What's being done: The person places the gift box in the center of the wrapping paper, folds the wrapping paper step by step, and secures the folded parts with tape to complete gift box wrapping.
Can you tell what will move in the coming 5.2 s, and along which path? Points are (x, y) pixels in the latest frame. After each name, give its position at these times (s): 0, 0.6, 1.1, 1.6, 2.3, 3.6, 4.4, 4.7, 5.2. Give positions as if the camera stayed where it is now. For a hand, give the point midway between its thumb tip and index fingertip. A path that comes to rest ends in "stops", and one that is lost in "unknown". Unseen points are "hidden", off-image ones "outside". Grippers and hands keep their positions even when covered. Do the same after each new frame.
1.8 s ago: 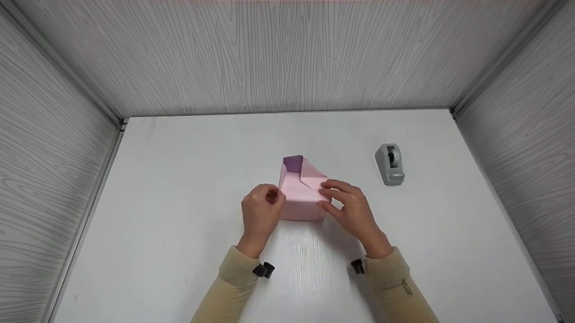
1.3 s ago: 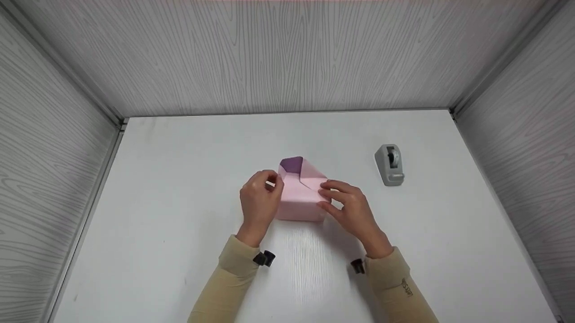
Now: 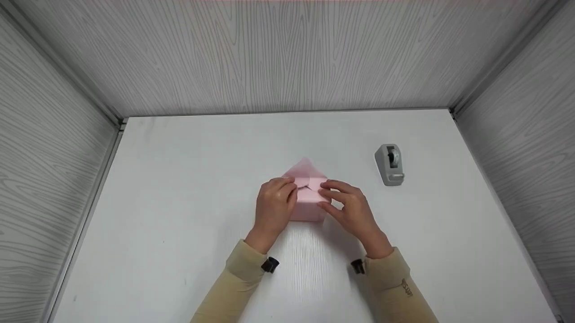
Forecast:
left hand: (293, 183) (290, 193) (284, 197) (290, 197) (305, 191) (288, 197) (282, 190) (278, 172) (284, 172)

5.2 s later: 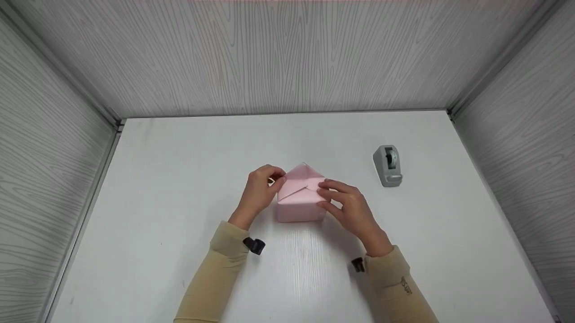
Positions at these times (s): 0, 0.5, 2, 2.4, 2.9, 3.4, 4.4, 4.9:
left hand: (283, 173) (287, 173) (299, 165) (300, 165) (282, 173) stops
right hand: (315, 193) (315, 193) (314, 193) (315, 193) (315, 193) (313, 193) (312, 173) (300, 168)

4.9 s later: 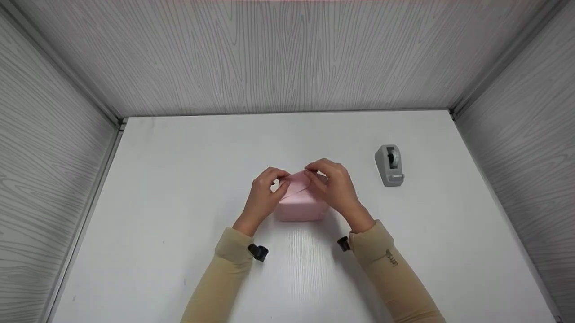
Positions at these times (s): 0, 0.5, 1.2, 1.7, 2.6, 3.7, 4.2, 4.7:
left hand: (286, 174) (289, 185) (290, 190) stops
right hand: (302, 167) (303, 169) (302, 189) (308, 194) (307, 189) (349, 173) (394, 163) (395, 168)

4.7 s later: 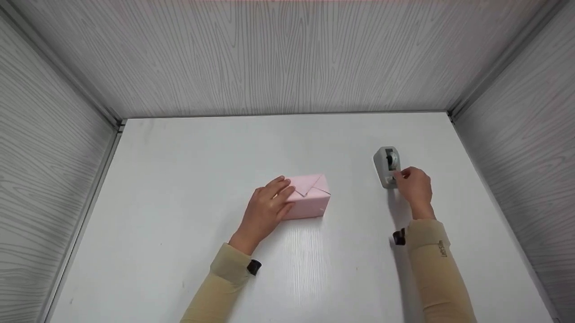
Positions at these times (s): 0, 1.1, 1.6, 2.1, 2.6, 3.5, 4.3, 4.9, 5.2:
piece of clear tape: hidden hidden hidden (395, 180) (396, 184) (398, 184) (372, 191) (326, 200) (310, 198)
right hand: (394, 169) (395, 167) (394, 170) (399, 176) (395, 180) (397, 183) (368, 190) (324, 201) (307, 201)

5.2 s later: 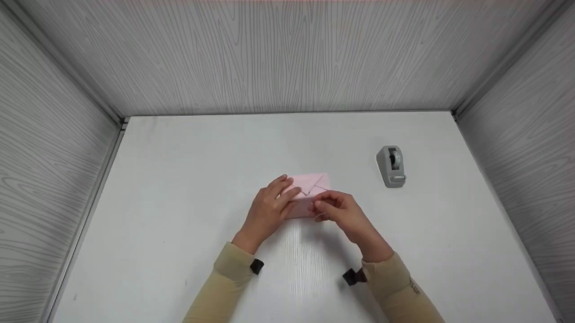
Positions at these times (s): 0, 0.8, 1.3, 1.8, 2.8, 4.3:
right hand: (310, 199) (303, 193) (302, 195) (303, 198) (303, 198) (333, 197)

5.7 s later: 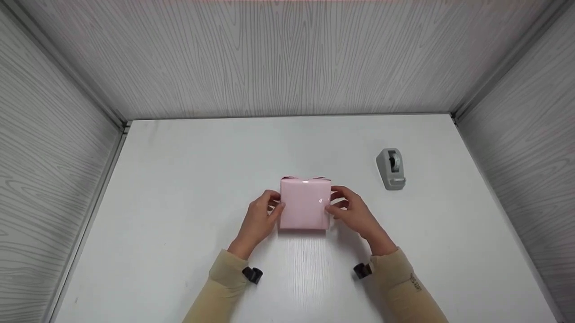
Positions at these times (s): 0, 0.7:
gift box in pink wrapping paper: (305, 204) (303, 192)

